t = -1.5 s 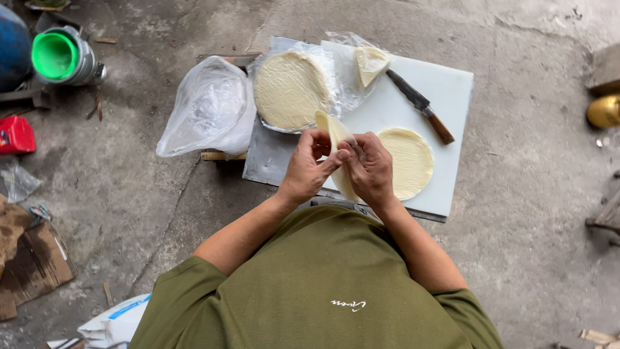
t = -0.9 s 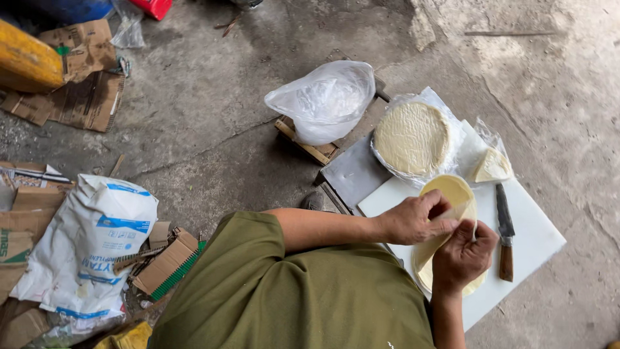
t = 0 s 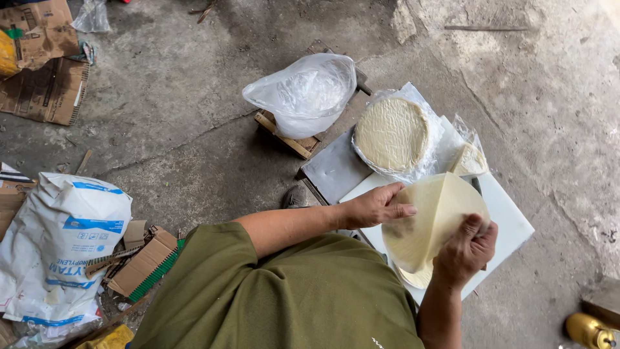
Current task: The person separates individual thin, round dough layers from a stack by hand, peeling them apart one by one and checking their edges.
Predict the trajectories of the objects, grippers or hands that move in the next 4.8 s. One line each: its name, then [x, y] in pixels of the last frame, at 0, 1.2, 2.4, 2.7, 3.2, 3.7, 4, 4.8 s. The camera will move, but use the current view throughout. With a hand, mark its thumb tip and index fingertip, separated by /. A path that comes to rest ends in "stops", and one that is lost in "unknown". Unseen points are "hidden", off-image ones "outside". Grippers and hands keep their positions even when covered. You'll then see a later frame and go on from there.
thin round dough sheet: [455, 215] [510, 271] [428, 239] [431, 249] [435, 256] [436, 261] [438, 254] [454, 245]
thin round dough sheet: [413, 223] [340, 142] [355, 154] [354, 167] [354, 178] [352, 182] [356, 176] [397, 191]
left hand: [408, 210]/[413, 205] [342, 122]/[348, 118] [356, 137]/[360, 132] [352, 149]/[357, 143] [356, 160]/[361, 156] [354, 164]/[359, 160] [359, 161]/[364, 161] [404, 191]/[409, 183]
right hand: [479, 219]/[466, 230] [523, 264]/[510, 266] [457, 252]/[467, 251] [463, 254]/[466, 255] [464, 260]/[472, 259] [467, 261]/[474, 262] [472, 254]/[478, 255] [409, 211]/[407, 194]

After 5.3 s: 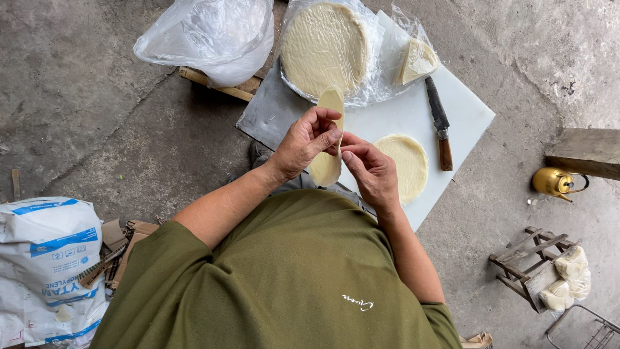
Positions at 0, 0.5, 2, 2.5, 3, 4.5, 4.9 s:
thin round dough sheet: hidden hidden [341, 140] [340, 139] [347, 142] [343, 146] [329, 123]
thin round dough sheet: [328, 136] [332, 135] [345, 130] [344, 130] [356, 136] [360, 144] [382, 135]
left hand: [337, 131]/[340, 118] [343, 136]/[343, 121] [345, 137]/[342, 137] [342, 126]/[338, 130] [345, 137]/[338, 136] [361, 130]/[350, 127] [317, 92]/[321, 95]
right hand: [347, 155]/[341, 151] [344, 156]/[341, 153] [357, 135]/[356, 136] [361, 133]/[362, 139] [370, 126]/[365, 124] [364, 135]/[365, 128] [409, 134]/[403, 123]

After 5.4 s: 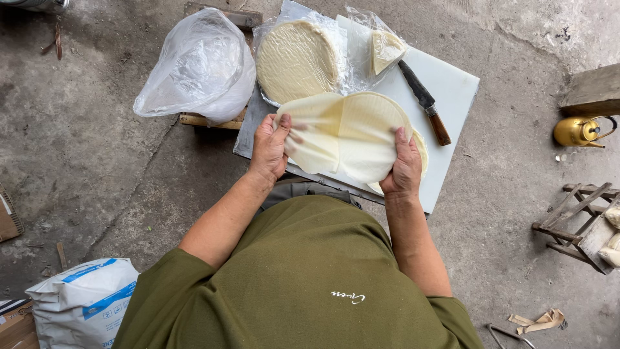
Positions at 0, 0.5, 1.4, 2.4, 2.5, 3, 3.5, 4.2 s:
thin round dough sheet: [310, 133] [265, 144] [325, 126] [391, 159] [392, 157] [423, 157] [399, 158] [398, 159]
thin round dough sheet: [373, 137] [361, 131] [318, 63] stops
left hand: [285, 116]/[289, 119] [226, 129]/[231, 129] [333, 160]/[334, 144] [358, 141]/[353, 140] [359, 140]/[355, 139] [373, 146]/[378, 141] [346, 158]/[353, 158] [353, 150]/[358, 144]
right hand: [403, 130]/[394, 122] [406, 100]/[396, 96] [346, 137]/[332, 125] [410, 158]/[410, 164] [410, 159]/[409, 163] [434, 174]/[435, 169] [407, 184]/[404, 178] [406, 188]/[405, 178]

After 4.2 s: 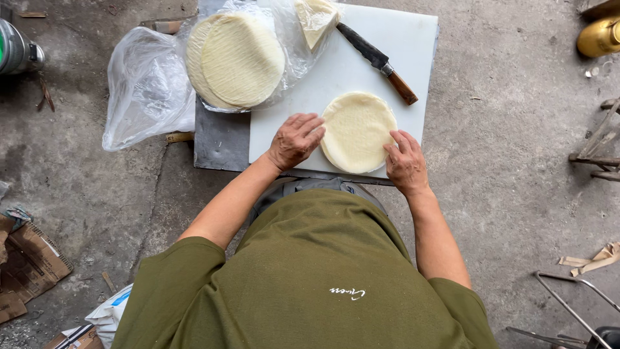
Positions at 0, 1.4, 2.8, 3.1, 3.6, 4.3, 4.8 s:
thin round dough sheet: [357, 133] [371, 137] stops
thin round dough sheet: hidden hidden hidden [292, 123] [305, 119] [304, 142] [295, 149]
thin round dough sheet: [242, 59] [290, 130] [292, 125] [290, 132] [296, 121] [298, 143] [286, 147]
left hand: [319, 134]/[322, 126] [277, 120]/[282, 120] [285, 123]/[289, 124] [283, 120]/[285, 126] [286, 137]/[288, 138] [290, 125]/[287, 124] [286, 120]/[288, 114]
right hand: [390, 156]/[385, 146] [297, 133]/[290, 125] [293, 134]/[300, 130] [304, 129]/[304, 127] [316, 112]/[311, 114] [311, 112]/[307, 110] [305, 138]/[301, 136]

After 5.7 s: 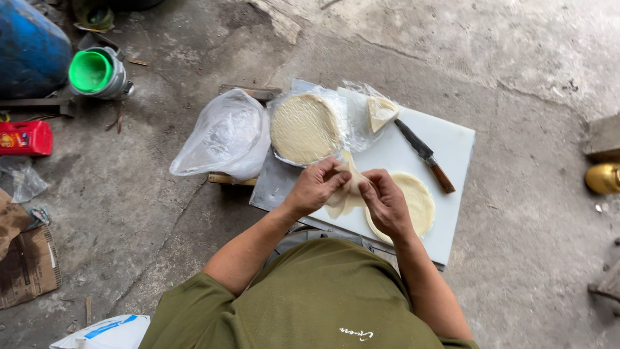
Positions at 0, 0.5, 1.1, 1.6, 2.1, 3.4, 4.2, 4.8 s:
thin round dough sheet: [353, 184] [372, 181] [364, 184] [384, 184] [448, 222] [403, 213] [397, 198] [426, 185]
thin round dough sheet: [341, 189] [350, 186] [345, 182] [325, 177] [291, 149] [288, 161] [309, 170] [390, 194]
left hand: [350, 176]/[349, 174] [342, 173]/[344, 175] [351, 175]/[349, 174] [306, 143]/[310, 149] [294, 119]/[295, 124] [291, 133]/[291, 139] [312, 149]/[311, 151] [394, 221]/[395, 203]
right hand: [360, 187]/[359, 183] [387, 176]/[385, 176] [373, 176]/[373, 178] [419, 170]/[410, 172] [484, 204]/[473, 209] [436, 190]/[435, 188] [422, 186]/[428, 187] [434, 199]/[404, 191]

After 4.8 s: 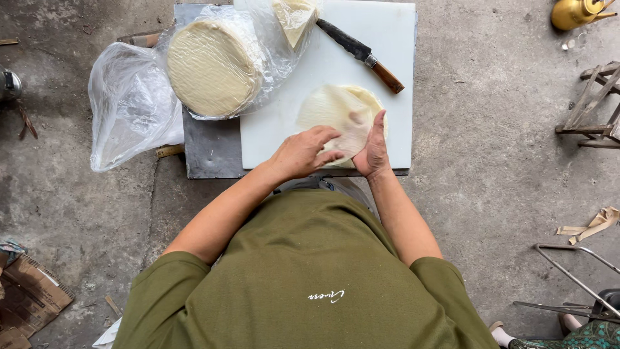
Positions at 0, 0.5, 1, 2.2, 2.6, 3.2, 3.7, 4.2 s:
knife with wooden handle: [362, 54] [362, 54] [362, 54] [362, 54] [362, 54] [362, 54] [357, 46] [360, 107]
left hand: [340, 156]/[337, 135] [306, 120]/[300, 111] [307, 121]/[298, 114] [310, 124]/[307, 108] [303, 121]/[294, 112] [302, 120]/[296, 104] [323, 113]/[333, 91] [333, 110]/[344, 83]
right hand: [380, 115]/[349, 114] [359, 120]/[361, 132] [363, 121]/[368, 126] [362, 147]/[376, 138] [362, 128]/[376, 114] [363, 100]/[372, 85] [370, 80]/[368, 51] [351, 142]/[363, 119]

